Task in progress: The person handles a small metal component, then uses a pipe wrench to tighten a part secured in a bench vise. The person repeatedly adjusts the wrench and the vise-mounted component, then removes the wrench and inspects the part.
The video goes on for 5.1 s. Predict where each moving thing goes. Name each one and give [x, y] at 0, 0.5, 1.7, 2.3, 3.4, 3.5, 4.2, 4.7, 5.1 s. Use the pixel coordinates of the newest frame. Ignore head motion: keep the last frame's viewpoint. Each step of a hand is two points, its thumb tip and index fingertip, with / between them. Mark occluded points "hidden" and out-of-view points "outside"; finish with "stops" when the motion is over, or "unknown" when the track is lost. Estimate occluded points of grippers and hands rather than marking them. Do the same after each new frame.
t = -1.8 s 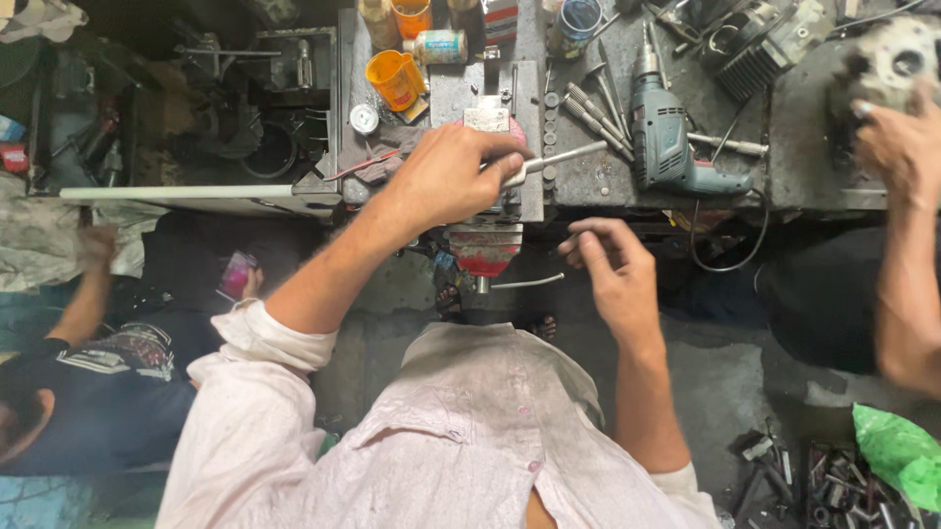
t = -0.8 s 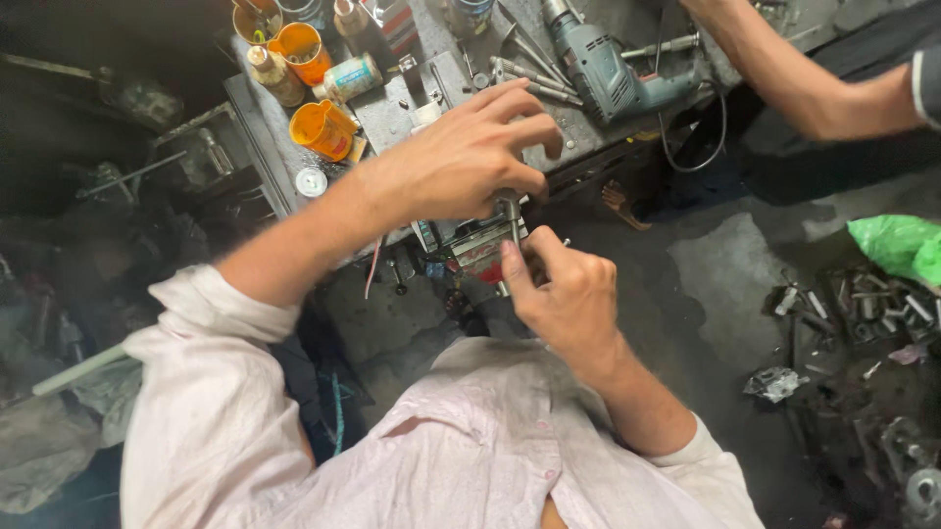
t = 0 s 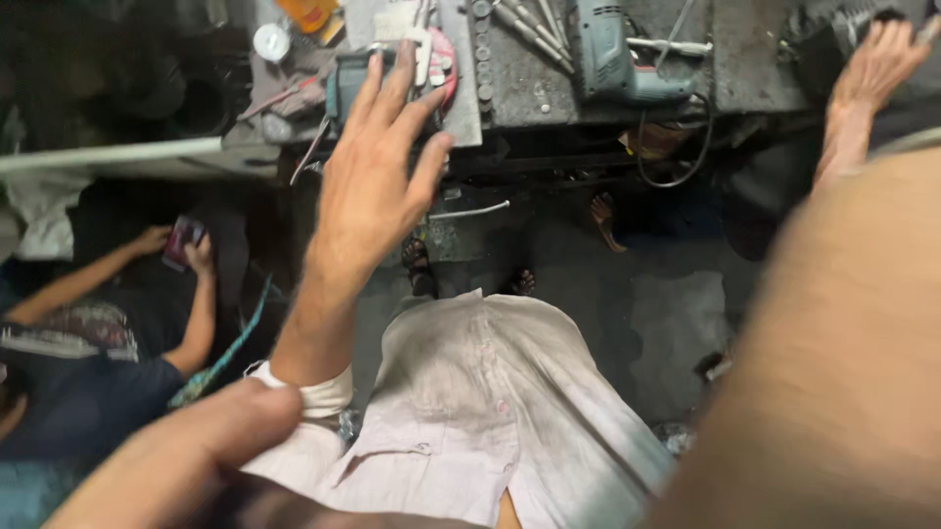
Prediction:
silver two-handled tap wrench: [421, 56] [417, 52] [427, 77] [417, 72] [420, 54] [422, 54] [428, 63] [416, 70] [411, 68]
left hand: [444, 143]/[442, 91] [425, 151]/[410, 121] [399, 3]/[414, 4] [448, 172]/[440, 139] outside [374, 38]/[353, 0] [331, 88]/[349, 57] outside [465, 179]/[449, 149]
right hand: [466, 237]/[418, 187] [665, 187]/[618, 118] [428, 153]/[432, 128] outside [388, 160]/[415, 171] [426, 129]/[435, 140] [516, 49]/[514, 47] [434, 154]/[440, 145] outside

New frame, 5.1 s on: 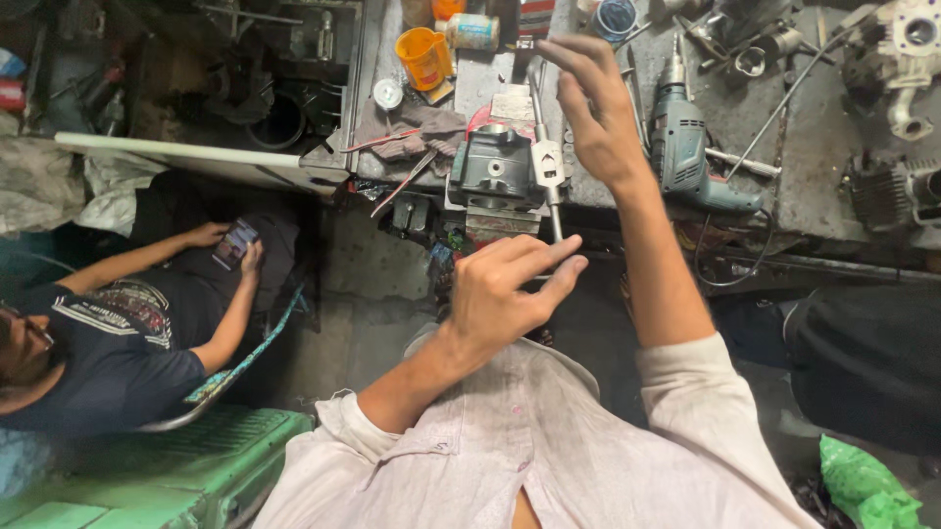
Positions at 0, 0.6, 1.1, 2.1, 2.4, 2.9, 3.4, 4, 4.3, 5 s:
left hand: [580, 268]/[574, 240] [442, 156]/[448, 147] [558, 46]/[565, 48] [484, 208]/[490, 189] [481, 100]/[488, 92] [539, 81]/[540, 42] [489, 216]/[491, 195] [599, 81]/[615, 79] [547, 114]/[536, 95] [474, 133]/[492, 110]
right hand: [567, 80]/[547, 56] [625, 148]/[624, 148] [541, 238]/[547, 236] [616, 91]/[603, 94] [618, 207]/[619, 214] [533, 205]/[548, 243] [602, 95]/[595, 107] [508, 219]/[513, 242] [564, 173]/[569, 194] [624, 188]/[635, 224]

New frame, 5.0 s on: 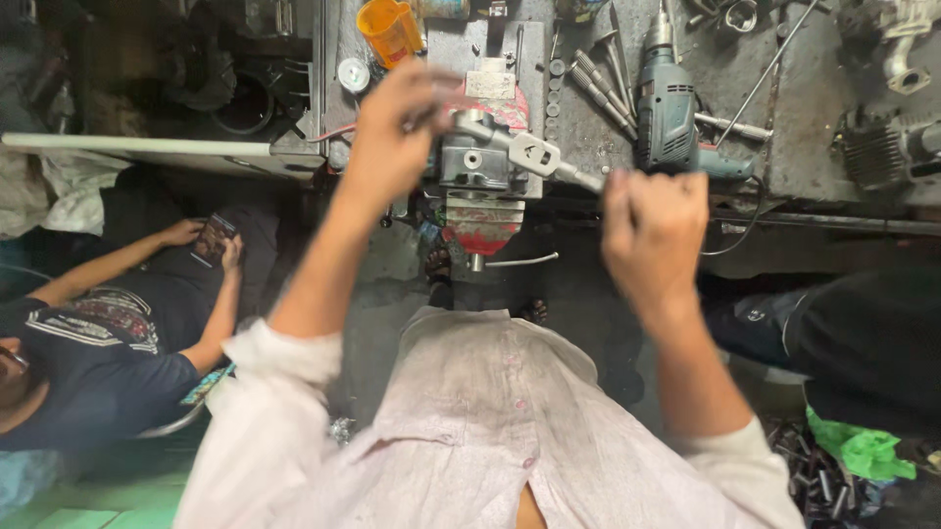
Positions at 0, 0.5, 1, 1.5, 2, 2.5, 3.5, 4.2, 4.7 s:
left hand: [447, 120]/[463, 94] [548, 88]/[555, 51] [419, 113]/[434, 100] [695, 80]/[709, 70] [514, 175]/[514, 158] [707, 83]/[717, 86] [685, 38]/[696, 45] [491, 144]/[488, 133] [703, 117]/[708, 116]
right hand: [610, 174]/[623, 211] [495, 189]/[508, 198] [614, 90]/[622, 121] [463, 203]/[474, 226] [598, 51]/[601, 69] [451, 216]/[466, 235] [476, 223]/[479, 229] [608, 69]/[614, 91] [444, 203]/[456, 234]

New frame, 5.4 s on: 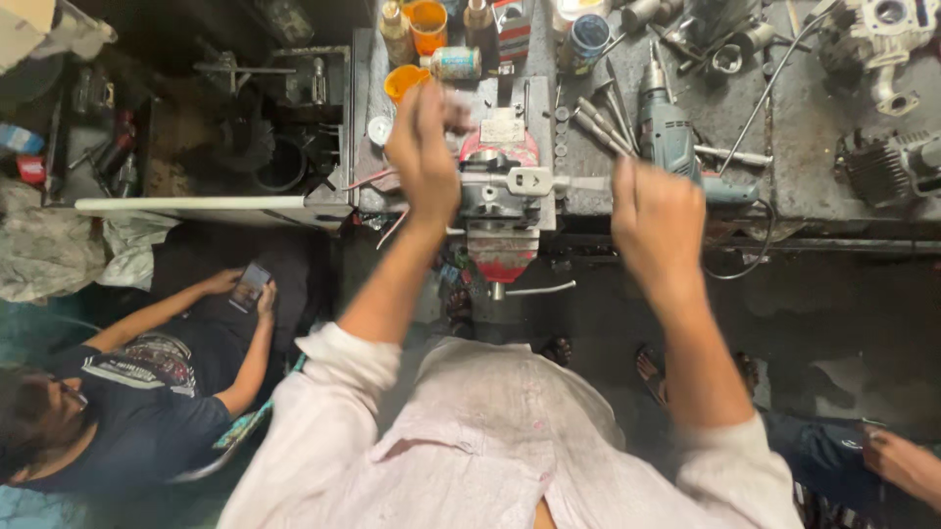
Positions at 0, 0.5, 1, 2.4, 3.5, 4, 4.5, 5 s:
left hand: [427, 90]/[455, 98] [626, 60]/[640, 57] [438, 89]/[442, 51] [639, 23]/[653, 81] [698, 104]/[715, 100] [504, 210]/[509, 205] [706, 90]/[709, 101] [553, 197]/[545, 172]
right hand: [620, 160]/[624, 193] [551, 197]/[555, 217] [638, 167]/[640, 199] [520, 232]/[533, 258] [468, 235]/[482, 265] [580, 96]/[590, 118] [484, 232]/[497, 255] [589, 79]/[598, 97]

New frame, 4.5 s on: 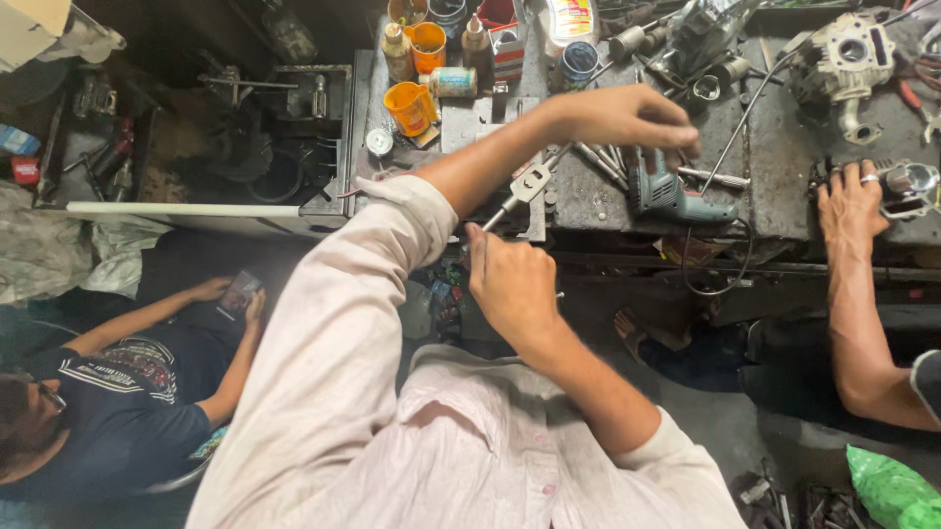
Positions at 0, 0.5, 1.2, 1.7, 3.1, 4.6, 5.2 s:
left hand: [684, 111]/[687, 122] [541, 203]/[533, 178] [623, 65]/[633, 58] [461, 147]/[473, 143] [669, 121]/[681, 112] [500, 171]/[488, 147] [626, 72]/[631, 70]
right hand: [475, 236]/[486, 260] [576, 98]/[584, 115] [498, 228]/[510, 249] [597, 145]/[605, 176] [476, 236]/[479, 261] [586, 116]/[596, 137] [499, 253]/[505, 266]

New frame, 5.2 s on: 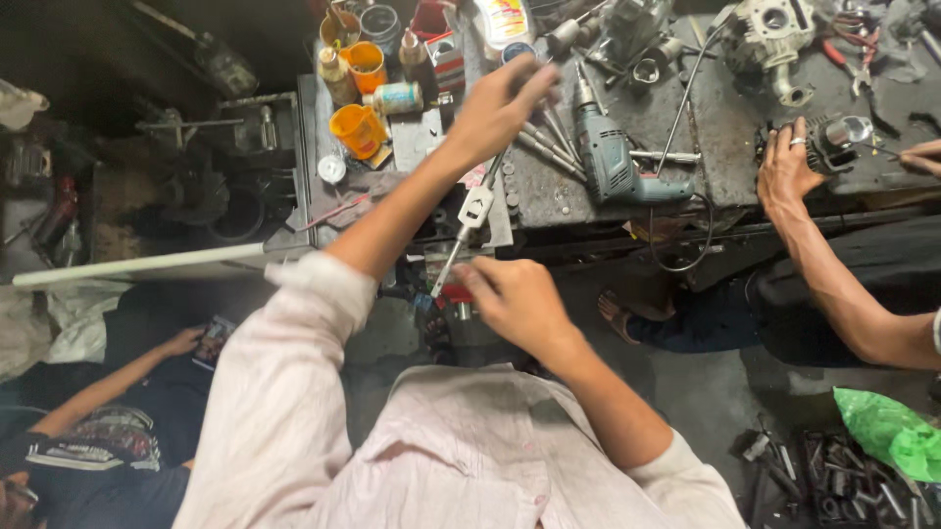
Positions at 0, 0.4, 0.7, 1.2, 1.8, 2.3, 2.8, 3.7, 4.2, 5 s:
left hand: [558, 72]/[563, 69] [469, 231]/[464, 203] [463, 242]/[460, 210] [456, 225]/[457, 199] [417, 96]/[428, 89] [395, 61]/[437, 73] [580, 72]/[588, 71] [421, 212]/[488, 184] [501, 78]/[507, 84] [429, 254]/[474, 195]
right hand: [462, 269]/[472, 279] [532, 200]/[525, 210] [507, 128]/[508, 116] [505, 124]/[510, 90] [560, 206]/[545, 199] [477, 176]/[459, 135] [444, 196]/[438, 188] [469, 215]/[504, 184] [468, 217]/[476, 184] [480, 175]/[502, 170]

